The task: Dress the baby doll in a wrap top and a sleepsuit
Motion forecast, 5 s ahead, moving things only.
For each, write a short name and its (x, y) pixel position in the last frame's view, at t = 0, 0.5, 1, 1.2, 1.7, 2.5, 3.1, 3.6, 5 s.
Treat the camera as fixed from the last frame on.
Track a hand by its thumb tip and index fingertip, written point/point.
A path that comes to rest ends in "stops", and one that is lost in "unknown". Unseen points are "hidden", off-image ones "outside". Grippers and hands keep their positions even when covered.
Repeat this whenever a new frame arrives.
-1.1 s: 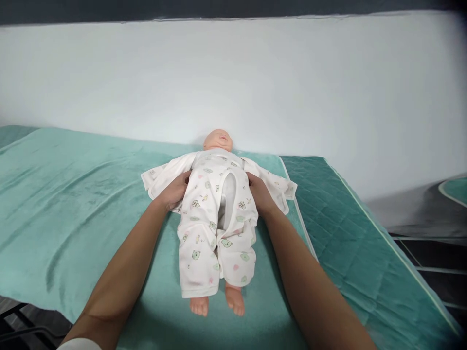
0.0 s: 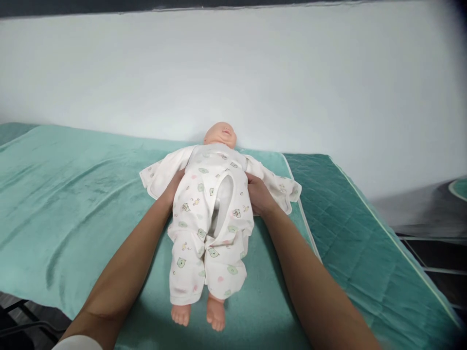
white printed wrap top: (217, 159) (216, 158) (217, 160) (215, 161) (213, 170) (213, 170) (212, 172) (207, 175) (214, 183)
white printed baby pants: (209, 234) (210, 231) (211, 227) (210, 227) (207, 243) (205, 243) (201, 249) stops
right hand: (232, 182)/(227, 178) (238, 179)/(231, 176) (239, 176)/(234, 171) (236, 181)/(233, 168) (231, 226)/(226, 214) (241, 224)/(239, 233) (274, 208)/(281, 210) (221, 216)/(224, 223) (234, 160)/(232, 165)

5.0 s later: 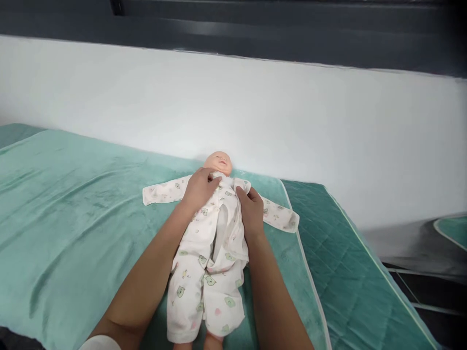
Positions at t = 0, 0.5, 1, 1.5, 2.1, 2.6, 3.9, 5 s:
left hand: (219, 177)/(220, 176) (214, 177)/(214, 177) (217, 174)/(216, 178) (219, 178)/(218, 180) (219, 181)/(217, 180) (219, 181)/(222, 178) (221, 197)/(220, 197) (225, 191)/(224, 192)
right hand: (239, 188)/(236, 191) (238, 179)/(241, 190) (228, 176)/(226, 179) (220, 181)/(222, 178) (217, 187)/(220, 180) (223, 181)/(220, 178) (228, 198)/(229, 202) (231, 196)/(226, 191)

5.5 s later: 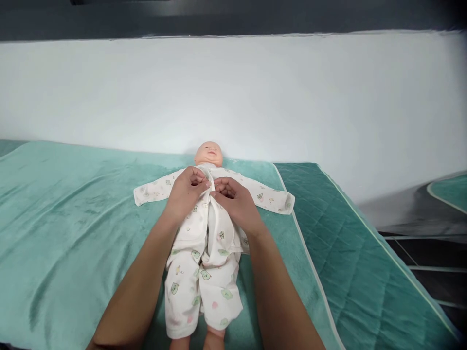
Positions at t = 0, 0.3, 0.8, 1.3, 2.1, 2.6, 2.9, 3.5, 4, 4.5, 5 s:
left hand: (211, 183)/(205, 181) (213, 187)/(210, 180) (207, 188)/(210, 184) (207, 208)/(201, 213) (210, 197)/(206, 200) (211, 200)/(207, 202) (210, 199)/(206, 201) (211, 202)/(206, 204) (203, 207)/(208, 200) (201, 208)/(207, 204) (204, 206)/(207, 204)
right hand: (212, 192)/(212, 184) (210, 195)/(211, 186) (217, 204)/(218, 204) (214, 204)/(228, 219) (206, 196)/(217, 214) (208, 195)/(214, 215) (211, 199)/(212, 216) (207, 206)/(211, 213) (208, 198)/(213, 215) (209, 199)/(211, 203) (208, 197)/(211, 201)

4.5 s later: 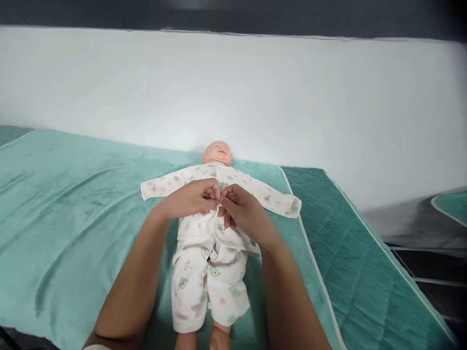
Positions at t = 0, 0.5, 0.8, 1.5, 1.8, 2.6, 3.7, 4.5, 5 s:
white printed baby pants: (209, 282) (209, 282) (209, 282) (209, 282) (209, 282) (207, 285) (205, 269) (205, 293) (205, 303)
left hand: (213, 205)/(219, 202) (216, 204)/(219, 201) (215, 204)/(218, 202) (214, 206)/(205, 216) (187, 236)/(184, 243) (180, 329)/(181, 328) (220, 345)/(221, 330) outside (162, 253)/(163, 241)
right hand: (221, 197)/(222, 201) (221, 195)/(222, 199) (220, 195)/(221, 198) (238, 206)/(236, 207) (245, 247)/(245, 251) (204, 343)/(199, 333) (232, 306)/(229, 298) outside (268, 282)/(272, 260)

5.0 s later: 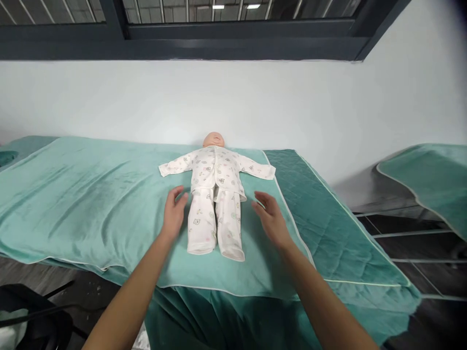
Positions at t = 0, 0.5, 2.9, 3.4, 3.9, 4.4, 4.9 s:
white printed baby pants: (216, 221) (216, 218) (213, 211) stops
white sleepsuit with teal print: (11, 330) hidden outside (253, 198) (277, 195) (294, 193) (294, 193)
left hand: (186, 195)/(186, 190) (200, 167)/(204, 167) outside (240, 214)/(246, 188) (211, 182)/(215, 174) (215, 145)/(217, 142) (214, 147)/(215, 142)
right hand: (252, 203)/(255, 196) (234, 166)/(232, 165) (223, 237)/(216, 214) (247, 199)/(246, 178) unknown

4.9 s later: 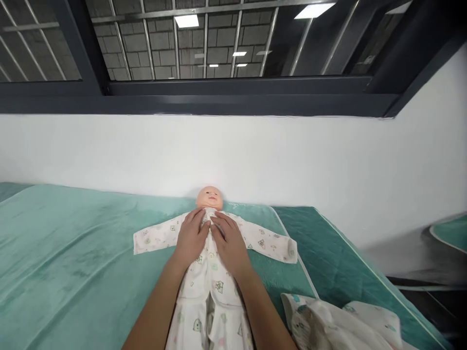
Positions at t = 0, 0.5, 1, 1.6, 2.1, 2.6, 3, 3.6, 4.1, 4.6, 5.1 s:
left hand: (208, 222)/(210, 211) (209, 222)/(213, 213) (209, 223)/(216, 217) (206, 229)/(213, 226) (207, 233)/(212, 229) (210, 234)/(215, 230) (211, 233)/(217, 228) (210, 232)/(217, 228) (215, 236)/(221, 230) (216, 244)/(216, 249) (211, 265)/(211, 266)
right hand: (214, 226)/(208, 220) (212, 232)/(206, 220) (220, 228)/(216, 223) (223, 228)/(219, 227) (223, 245)/(213, 237) (221, 243)/(212, 235) (221, 244)/(213, 230) (221, 243)/(212, 232) (223, 241)/(216, 237) (221, 243)/(223, 250) (214, 273)/(215, 272)

